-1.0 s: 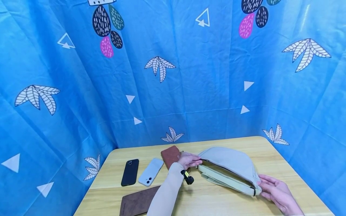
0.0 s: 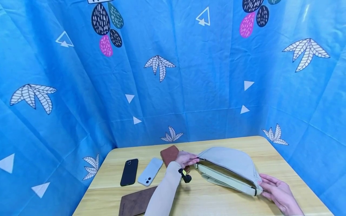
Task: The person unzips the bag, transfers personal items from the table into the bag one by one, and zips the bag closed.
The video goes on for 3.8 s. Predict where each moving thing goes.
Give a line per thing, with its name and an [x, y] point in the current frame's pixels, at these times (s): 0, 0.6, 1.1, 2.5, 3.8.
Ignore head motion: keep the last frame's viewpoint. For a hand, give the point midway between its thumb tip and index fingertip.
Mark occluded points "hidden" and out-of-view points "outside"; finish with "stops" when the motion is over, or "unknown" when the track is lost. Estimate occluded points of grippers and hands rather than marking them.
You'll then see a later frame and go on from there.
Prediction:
left hand: [195, 157] [194, 156] [192, 155] [189, 153] [187, 152]

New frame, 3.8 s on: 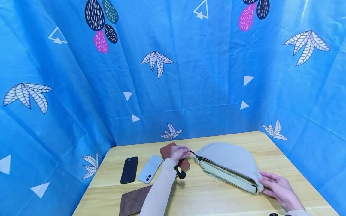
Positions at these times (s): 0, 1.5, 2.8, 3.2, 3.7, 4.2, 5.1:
left hand: [187, 149] [225, 178] [231, 188] [230, 183] [224, 170] [219, 167] [232, 180]
right hand: [256, 176] [238, 167] [235, 172] [235, 171] [235, 171] [237, 166] [234, 165]

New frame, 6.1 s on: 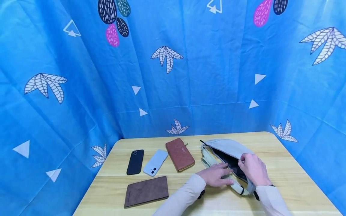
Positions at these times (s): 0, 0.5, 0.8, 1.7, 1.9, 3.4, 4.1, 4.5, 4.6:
left hand: [231, 177] [209, 156] [191, 149] [175, 155] [173, 156] [175, 156] [175, 154] stops

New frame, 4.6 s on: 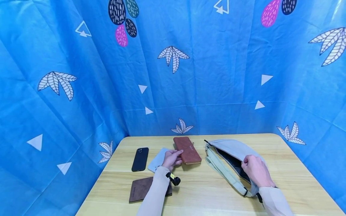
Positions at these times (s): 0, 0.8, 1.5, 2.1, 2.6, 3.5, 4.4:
reddish-brown zip wallet: [188, 151] [190, 150] [194, 152] [198, 155] [201, 157] [211, 163] [218, 169]
left hand: [180, 151] [182, 151] [185, 152] [189, 155] [191, 157] [201, 162] [208, 168]

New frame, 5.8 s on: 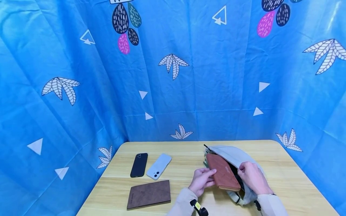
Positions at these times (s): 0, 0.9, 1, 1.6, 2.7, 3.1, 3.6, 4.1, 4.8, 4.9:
left hand: [214, 172] [215, 172] [215, 172] [216, 173] [219, 173] [221, 173] [223, 173] [224, 173] stops
right hand: [238, 172] [236, 174] [235, 174] [234, 176] [232, 173] stops

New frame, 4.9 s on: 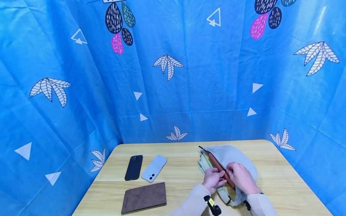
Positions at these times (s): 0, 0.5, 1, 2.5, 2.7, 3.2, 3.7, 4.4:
left hand: [222, 172] [223, 171] [222, 170] [222, 171] [222, 174] [226, 178] [227, 183] [228, 184]

